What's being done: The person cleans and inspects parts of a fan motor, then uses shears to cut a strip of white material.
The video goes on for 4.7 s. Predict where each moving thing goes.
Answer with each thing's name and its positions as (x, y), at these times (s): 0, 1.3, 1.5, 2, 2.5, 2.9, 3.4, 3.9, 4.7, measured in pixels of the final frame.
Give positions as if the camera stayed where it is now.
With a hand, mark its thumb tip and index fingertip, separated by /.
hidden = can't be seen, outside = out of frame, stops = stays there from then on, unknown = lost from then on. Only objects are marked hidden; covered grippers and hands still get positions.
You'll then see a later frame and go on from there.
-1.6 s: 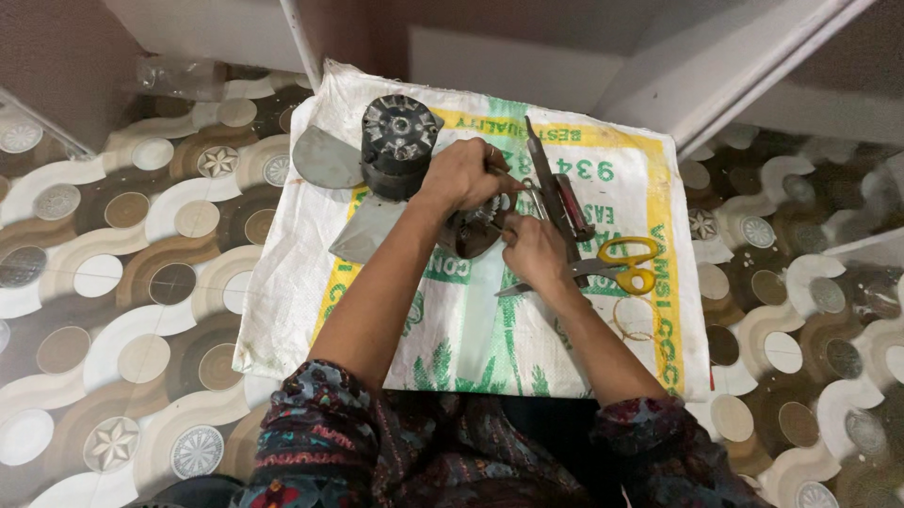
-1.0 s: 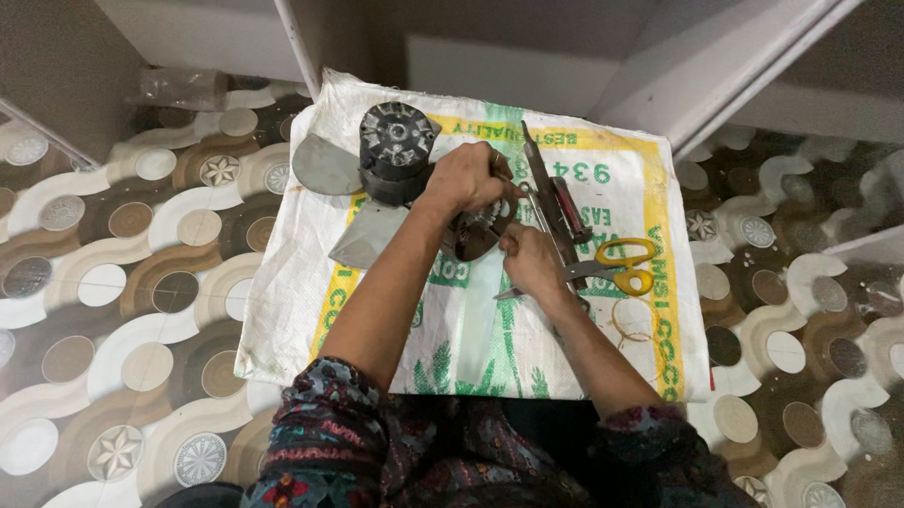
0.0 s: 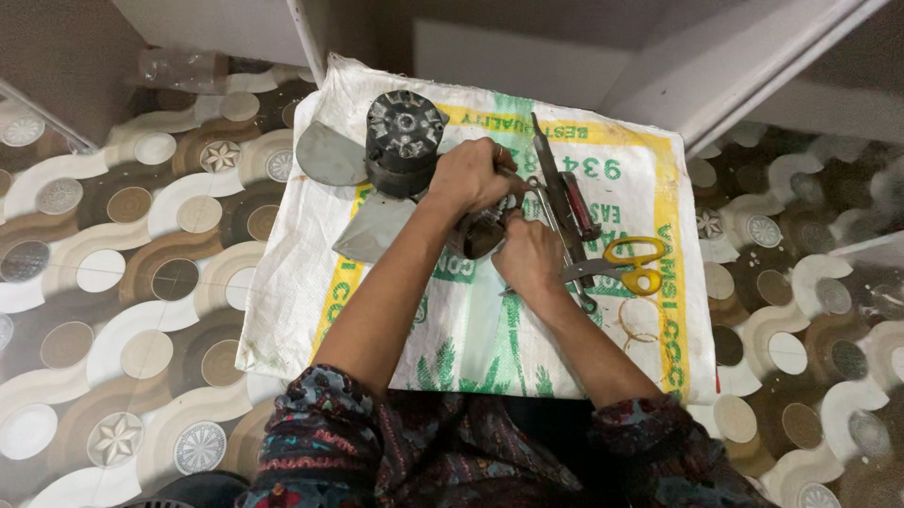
round brown motor stator housing: (480, 229) (480, 222) (492, 197) (494, 203) (481, 201) (483, 199) (476, 186) (473, 191) (473, 194)
long white plastic strip: (486, 295) (486, 295) (486, 295) (486, 295) (486, 295) (486, 295) (486, 295) (486, 295) (529, 209)
thin metal pick tool: (501, 219) hidden hidden (571, 243) (571, 243) (571, 243) (571, 243) (571, 243) hidden
left hand: (527, 189)/(509, 172) (516, 200)/(497, 167) (518, 191)/(501, 141) (486, 184)/(486, 150) (440, 197)/(449, 154) (461, 203)/(472, 163) (473, 214)/(477, 177) (459, 222)/(467, 175) (456, 200)/(450, 161)
right hand: (507, 244)/(515, 232) (512, 214)/(518, 179) (529, 185)/(524, 155) (524, 183)/(508, 148) (503, 177)/(482, 139) (493, 195)/(497, 143) (504, 217)/(521, 201) (513, 235)/(525, 214) (544, 191)/(567, 156)

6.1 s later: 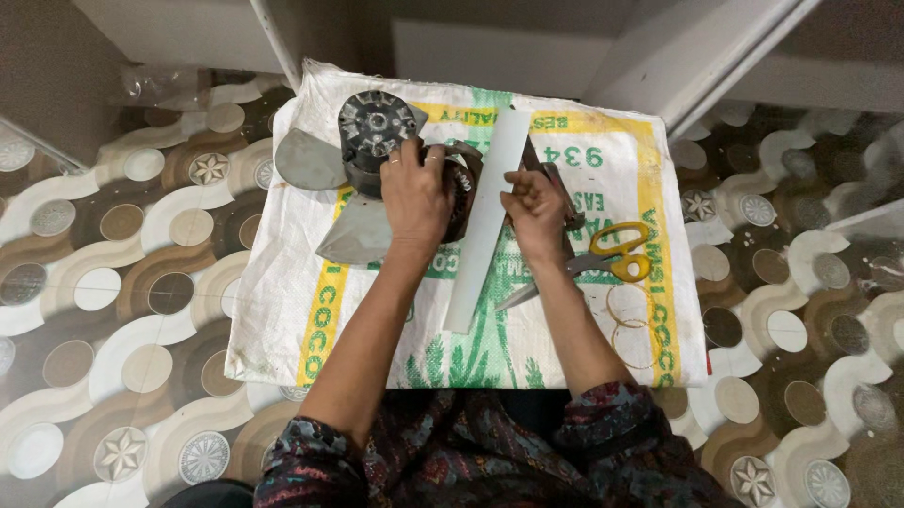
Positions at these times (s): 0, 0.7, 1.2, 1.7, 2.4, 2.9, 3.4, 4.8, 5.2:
round brown motor stator housing: (455, 193) (419, 191) stops
long white plastic strip: (487, 219) (454, 176) (492, 167) (497, 152) (454, 119) (461, 111) stops
left hand: (445, 177)/(438, 152) (447, 242)/(450, 252) (465, 243)/(467, 244) (479, 226)/(475, 221) (479, 219)/(476, 210) (482, 219)/(475, 204) (487, 241)/(487, 233) (481, 240)/(484, 236) (479, 238)/(482, 234)
right hand: (502, 196)/(505, 178) (498, 190)/(507, 179) (485, 230)/(498, 213) (515, 235)/(517, 225) (493, 227)/(504, 214) (490, 229)/(518, 210) (493, 231)/(496, 234) (493, 234)/(490, 229) (491, 232)/(489, 229)

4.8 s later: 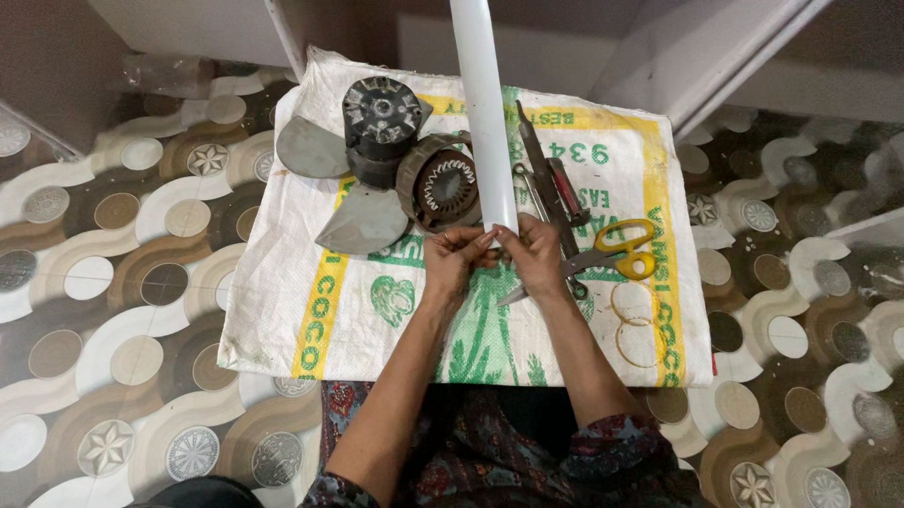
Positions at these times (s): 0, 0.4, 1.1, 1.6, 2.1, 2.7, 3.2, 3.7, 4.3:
long white plastic strip: (484, 102) (480, 102) (476, 105) (466, 107) (452, 97) (437, 97) (437, 88) (429, 84) (431, 69)
yellow-handled scissors: (593, 255) (593, 255) (593, 255) (594, 254) (587, 234) (540, 211) (536, 225) (519, 290) (511, 283)
left hand: (487, 236)/(490, 232) (485, 234)/(488, 230) (487, 232)/(489, 231) (483, 225)/(482, 225) (472, 212)/(473, 216) (470, 212)/(470, 219) (471, 211)/(472, 217) (468, 200)/(467, 204) (467, 188)/(468, 192)
right hand: (499, 230)/(496, 225) (497, 228)/(495, 224) (497, 229)/(497, 227) (527, 304)/(519, 280) (509, 212)/(518, 199) (528, 213)/(538, 199) (555, 268)/(556, 210) (510, 316)/(522, 287) (509, 314)/(511, 281)

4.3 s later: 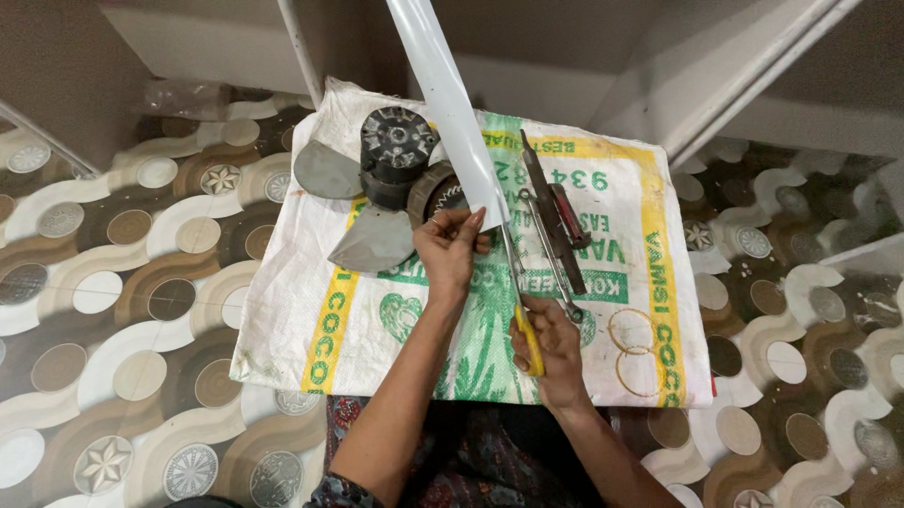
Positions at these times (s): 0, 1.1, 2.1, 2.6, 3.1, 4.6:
long white plastic strip: (449, 102) (478, 106) (477, 101) (489, 112) (488, 118) (491, 133)
left hand: (479, 212)/(479, 216) (491, 216)/(492, 220) (492, 220)/(494, 221) (498, 228)/(499, 232) (500, 232)/(499, 235) (490, 218)/(491, 224)
right hand: (517, 334)/(519, 302) (540, 323)/(519, 302) (541, 336)/(523, 308) (539, 333)/(516, 307) (537, 333)/(523, 304) (530, 344)/(514, 312)

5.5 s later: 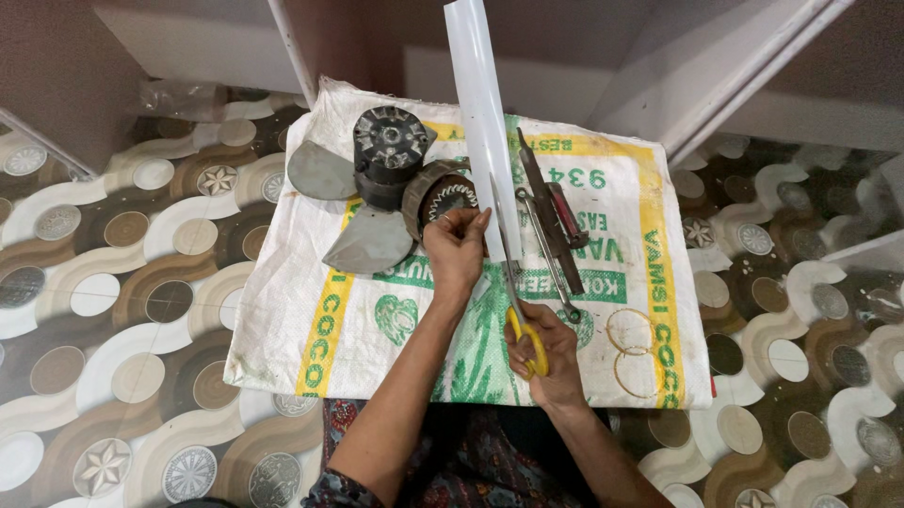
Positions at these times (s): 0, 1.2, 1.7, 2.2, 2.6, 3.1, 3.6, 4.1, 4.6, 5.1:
long white plastic strip: (483, 127) (499, 134) (497, 131) (500, 139) (506, 151) (505, 155) (508, 166) (510, 170) (512, 171) (519, 191)
left hand: (485, 212)/(487, 218) (487, 201)/(490, 207) (488, 199)/(488, 205) (488, 184)/(488, 191) (492, 196)/(492, 203) (494, 197)/(495, 205) (494, 186)/(492, 198) (495, 191)/(494, 204) (492, 176)/(491, 184) (499, 194)/(501, 204)
right hand: (526, 332)/(511, 306) (523, 330)/(509, 302) (524, 327)/(509, 303) (520, 337)/(506, 311) (524, 337)/(508, 305) (511, 341)/(507, 310) (516, 340)/(505, 311) (518, 338)/(509, 308) (510, 341)/(507, 308) (520, 337)/(511, 304)

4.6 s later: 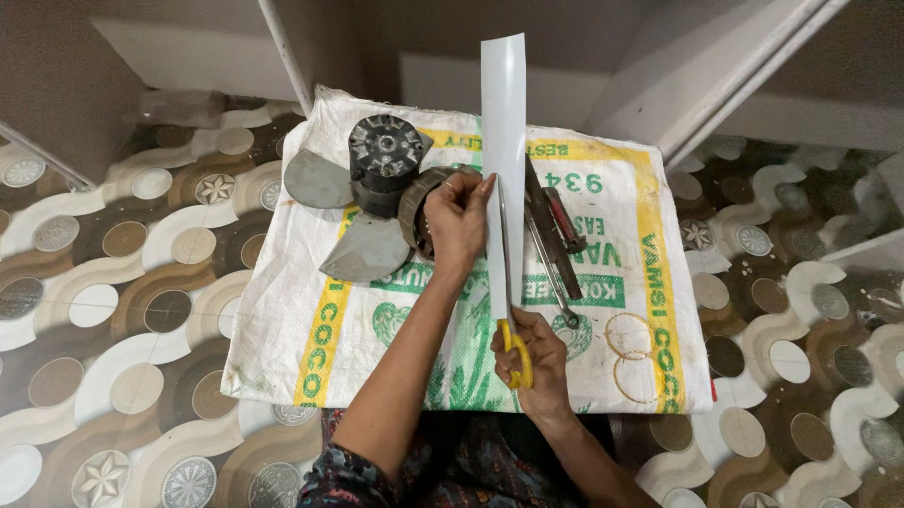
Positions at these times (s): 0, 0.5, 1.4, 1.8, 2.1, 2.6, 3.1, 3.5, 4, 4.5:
long white plastic strip: (507, 172) (515, 192) (519, 213) (519, 214) (518, 214) (516, 222) (521, 237) (519, 238) (517, 244) (517, 252)
left hand: (488, 178)/(487, 186) (495, 196)/(497, 206) (494, 192)/(496, 200) (495, 195)/(497, 203) (494, 196)/(497, 204) (493, 168)/(496, 176) (498, 185)/(502, 196) (497, 185)/(498, 197) (499, 163)/(502, 174) (497, 171)/(497, 186)

